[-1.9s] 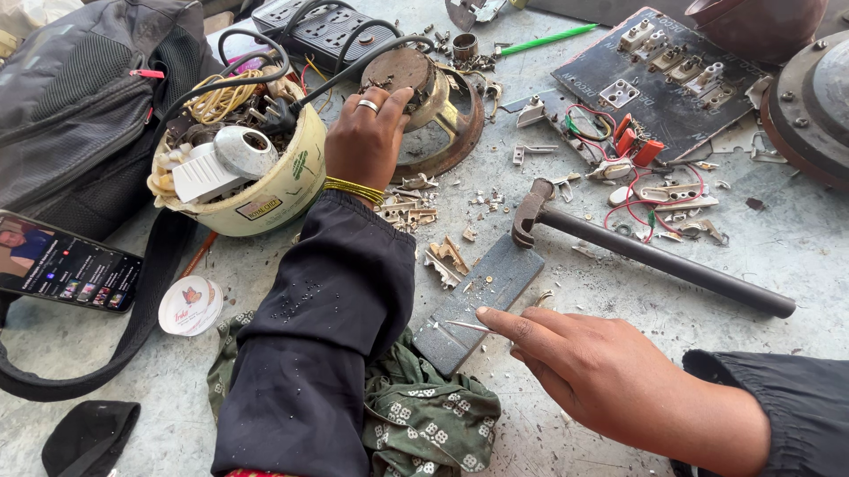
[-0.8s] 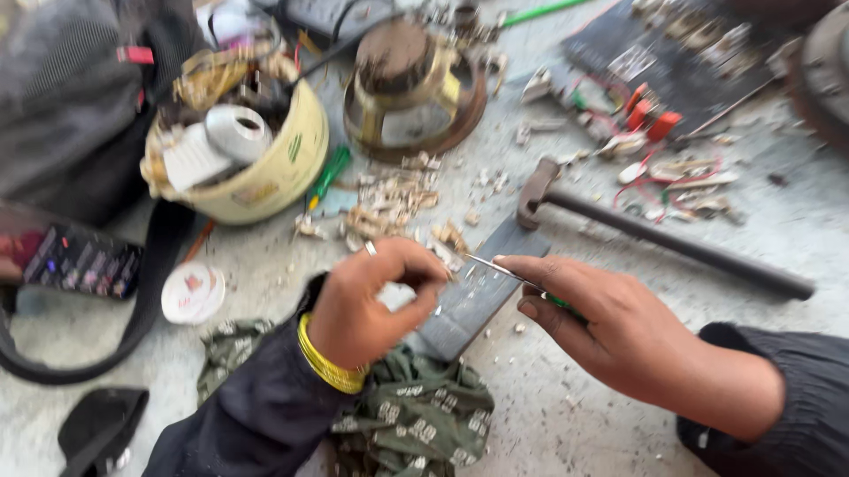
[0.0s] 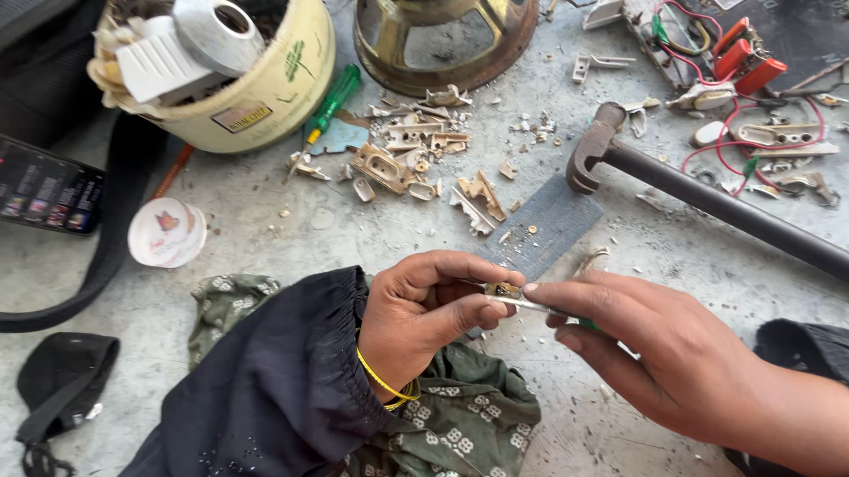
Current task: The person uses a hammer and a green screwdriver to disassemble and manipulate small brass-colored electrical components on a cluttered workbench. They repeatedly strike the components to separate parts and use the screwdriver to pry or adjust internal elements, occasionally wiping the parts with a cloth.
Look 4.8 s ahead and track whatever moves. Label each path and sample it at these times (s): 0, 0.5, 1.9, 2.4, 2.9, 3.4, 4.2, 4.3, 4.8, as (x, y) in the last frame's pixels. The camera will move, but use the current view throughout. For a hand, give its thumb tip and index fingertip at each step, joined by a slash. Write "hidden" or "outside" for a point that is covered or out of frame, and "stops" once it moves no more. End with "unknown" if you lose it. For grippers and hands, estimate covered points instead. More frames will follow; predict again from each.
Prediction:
green screwdriver with bare steel shaft: (570, 317) (553, 296) (550, 285) (529, 283) (514, 277) (513, 279) (522, 278) (528, 274) (517, 261)
small brass electrical component: (503, 289) (472, 274) (478, 271) (479, 268) (477, 269) (481, 271) (491, 279) (494, 278) (479, 266)
left hand: (485, 305)/(495, 275) (467, 296)/(476, 256) (467, 285)/(475, 250) (468, 281)/(470, 255) (481, 293)/(480, 260) (479, 295)/(474, 262) (486, 301)/(478, 283) (490, 300)/(483, 280) (487, 289)/(468, 277)
right hand: (567, 344)/(540, 293) (574, 333)/(538, 269) (581, 325)/(539, 257) (589, 338)/(533, 258) (586, 344)/(532, 267) (597, 347)/(534, 269) (606, 346)/(539, 280) (609, 334)/(542, 273) (591, 328)/(532, 264)

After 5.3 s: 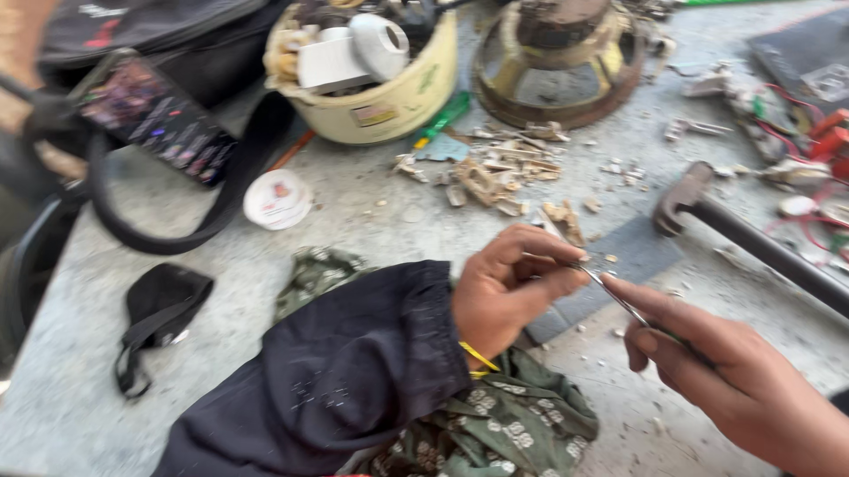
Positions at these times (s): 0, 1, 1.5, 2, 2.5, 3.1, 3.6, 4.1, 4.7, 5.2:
green screwdriver with bare steel shaft: (645, 322) (658, 336) (630, 349) (637, 317) (673, 351) (581, 321) (580, 346) (603, 352) (629, 359) (639, 371)
green patterned cloth: (491, 417) (491, 417) (491, 417) (491, 417) (491, 417) (491, 417) (488, 418) (534, 393) (549, 401) (545, 414)
small brass electrical component: (580, 266) (588, 276) (600, 272) (588, 273) (582, 283) (559, 316) (558, 341) hidden hidden hidden
left hand: (572, 283)/(569, 260) (576, 294)/(580, 267) (591, 287)/(587, 265) (568, 286)/(572, 266) (436, 325)/(447, 305) (469, 404)/(441, 373) (482, 308)/(486, 323) (547, 336)/(554, 290) (552, 339)/(567, 281) (549, 322)/(560, 284)
right hand: (640, 357)/(618, 289) (651, 354)/(615, 285) (631, 369)/(608, 298) (643, 346)/(618, 277) (638, 350)/(614, 288) (623, 382)/(586, 313) (623, 399)/(592, 343) (630, 376)/(579, 303) (613, 356)/(586, 298) (625, 347)/(589, 291)

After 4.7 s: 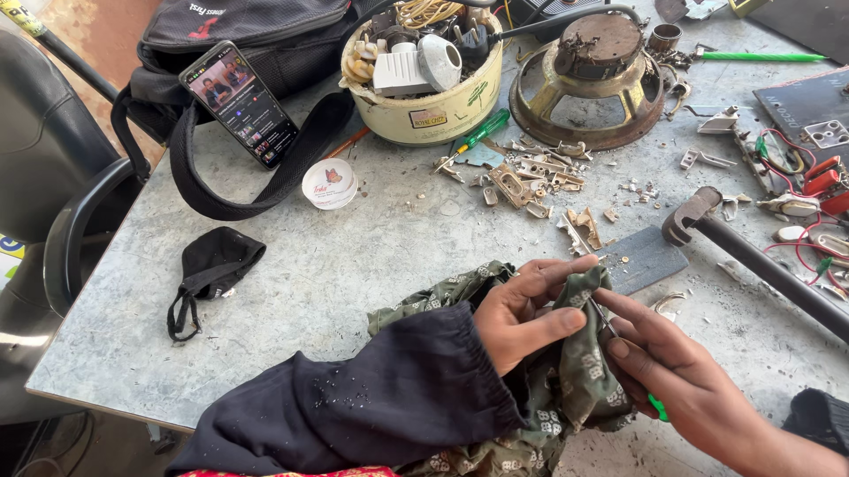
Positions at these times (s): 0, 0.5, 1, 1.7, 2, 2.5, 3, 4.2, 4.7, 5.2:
green screwdriver with bare steel shaft: (629, 356) (635, 367) (630, 336) (733, 306) (700, 316) (780, 304) (770, 315) stops
claw hammer: (769, 273) (769, 273) (769, 273) (769, 273) (769, 273) (769, 273) (805, 285) (797, 313) (742, 309) (845, 289)
green patterned cloth: (557, 378) (552, 392) (548, 390) (526, 359) (545, 367) stops
small brass electrical component: hidden hidden hidden hidden (657, 293) (631, 286) (609, 280) stops
left hand: (570, 317)/(588, 269) (567, 305)/(579, 275) (573, 312)/(581, 290) (555, 270)/(578, 227) (639, 294)/(653, 279) (632, 292)/(628, 279) (601, 294)/(608, 271) (597, 320)/(608, 212) (598, 320)/(610, 211) (599, 297)/(606, 277)
right hand: (616, 350)/(596, 299) (629, 340)/(601, 289) (631, 343)/(611, 300) (708, 306)/(688, 278) (683, 320)/(656, 293) (766, 313)/(756, 293) (776, 283)/(795, 247) (706, 337)/(690, 275) (679, 337)/(658, 279) (780, 270)/(784, 216)

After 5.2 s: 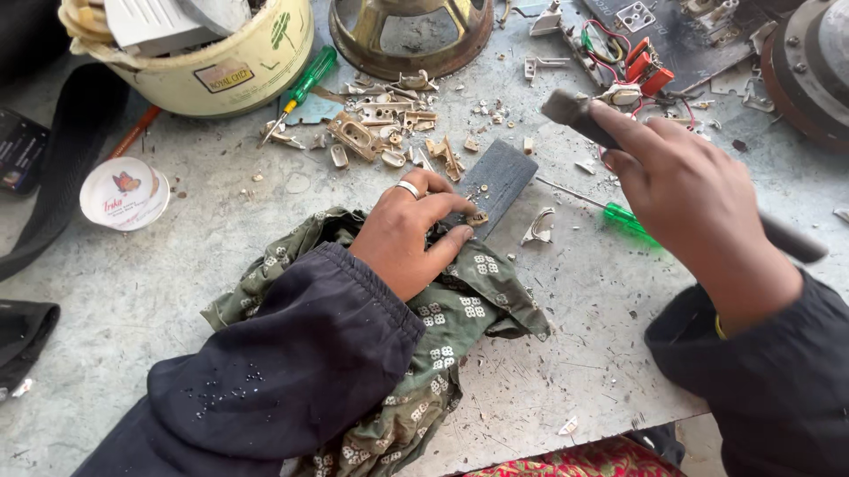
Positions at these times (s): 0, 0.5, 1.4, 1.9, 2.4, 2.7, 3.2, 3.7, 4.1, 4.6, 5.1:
claw hammer: (657, 162) (634, 162) stops
green patterned cloth: (431, 325) (431, 325) (430, 325) (339, 299) (378, 300) stops
small brass electrical component: (476, 217) hidden hidden (443, 201) (443, 201) (443, 201) (447, 204) (451, 208) hidden hidden hidden
left hand: (468, 234)/(468, 211) (473, 237)/(473, 221) (451, 239)/(485, 213) (416, 405)/(420, 383) (496, 249)/(502, 217) (501, 250)/(512, 226) (499, 250)/(510, 228) (439, 204)/(430, 197) (445, 203)/(435, 195) outside (515, 241)/(521, 213)
right hand: (609, 159)/(601, 106) (514, 230)/(497, 201) (542, 304)/(520, 294) (503, 265)/(488, 242) (530, 253)/(515, 229) (527, 261)/(522, 234) (517, 262)/(509, 238) (515, 260)/(515, 241) (516, 265)/(517, 248) (532, 239)/(528, 225) (534, 233)/(518, 229)

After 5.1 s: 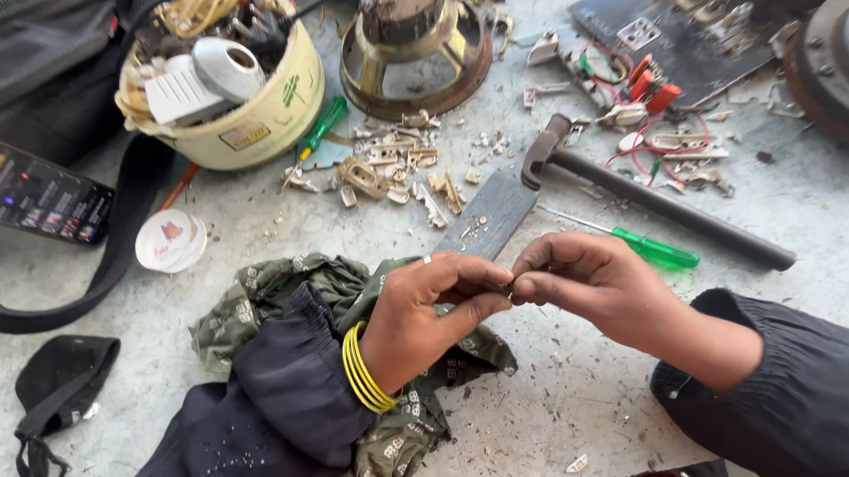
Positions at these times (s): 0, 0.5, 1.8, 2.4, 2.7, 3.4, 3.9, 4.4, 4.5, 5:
green screwdriver with bare steel shaft: (617, 233) (617, 233) (617, 233) (617, 233) (617, 233) (613, 242) (609, 251) stops
green screwdriver with yellow collar: (316, 135) (316, 135) (316, 135) (316, 135) (316, 135) (326, 123) (326, 120) (389, 144) (397, 152) (405, 178)
tiny dark metal screw piece: (511, 290) (506, 282) (506, 285) (459, 247) (454, 249) (454, 249) hidden hidden hidden hidden
flat grey rectangular block: (482, 232) (482, 232) (482, 232) (472, 239) (470, 245) (444, 265) stops
left hand: (501, 302)/(506, 274) (488, 292)/(495, 279) (493, 297)/(504, 269) (453, 259)/(454, 244) (457, 271)/(461, 234) (312, 141)/(311, 129) (336, 126)/(315, 115) (406, 147)/(386, 123) (413, 159)/(394, 128) (420, 194)/(394, 159)
right hand: (530, 286)/(516, 280) (520, 295)/(513, 279) (520, 291)/(508, 282) (598, 222)/(606, 204) (610, 254)/(617, 221) (567, 210)/(562, 186) (475, 273)/(445, 257) (465, 268)/(453, 249) (464, 262)/(460, 244) (493, 263)/(488, 248)

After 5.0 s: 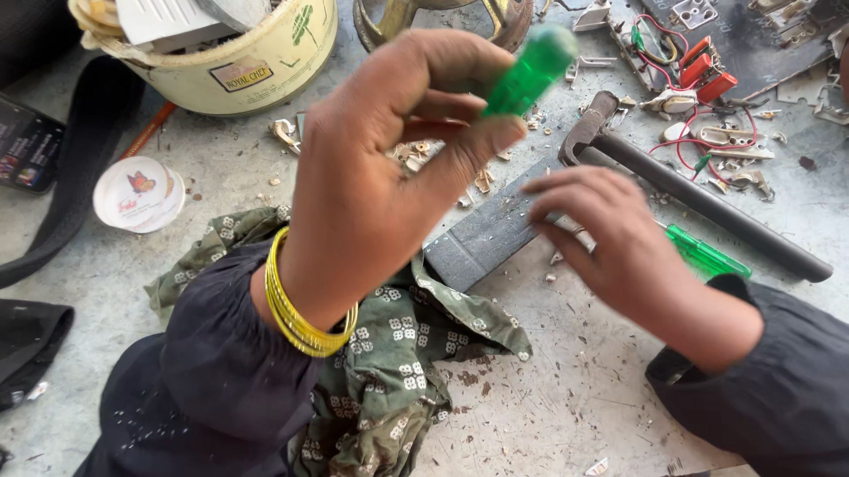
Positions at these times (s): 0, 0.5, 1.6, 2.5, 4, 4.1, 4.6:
green screwdriver with yellow collar: (507, 106) (524, 142) (518, 158) (517, 187) (492, 196) (484, 189) (452, 165)
claw hammer: (690, 195) (690, 195) (690, 195) (692, 126) outside outside (655, 210)
left hand: (516, 130)/(492, 83) (522, 174)/(505, 121) (510, 191)/(504, 139) (515, 214)/(535, 152) (502, 212)/(516, 158) (498, 207)/(512, 152) (482, 178)/(470, 145)
right hand: (533, 231)/(532, 214) (512, 251)/(501, 226) (648, 157)/(659, 124) (673, 137)/(686, 101) outside outside (610, 179)/(611, 138)

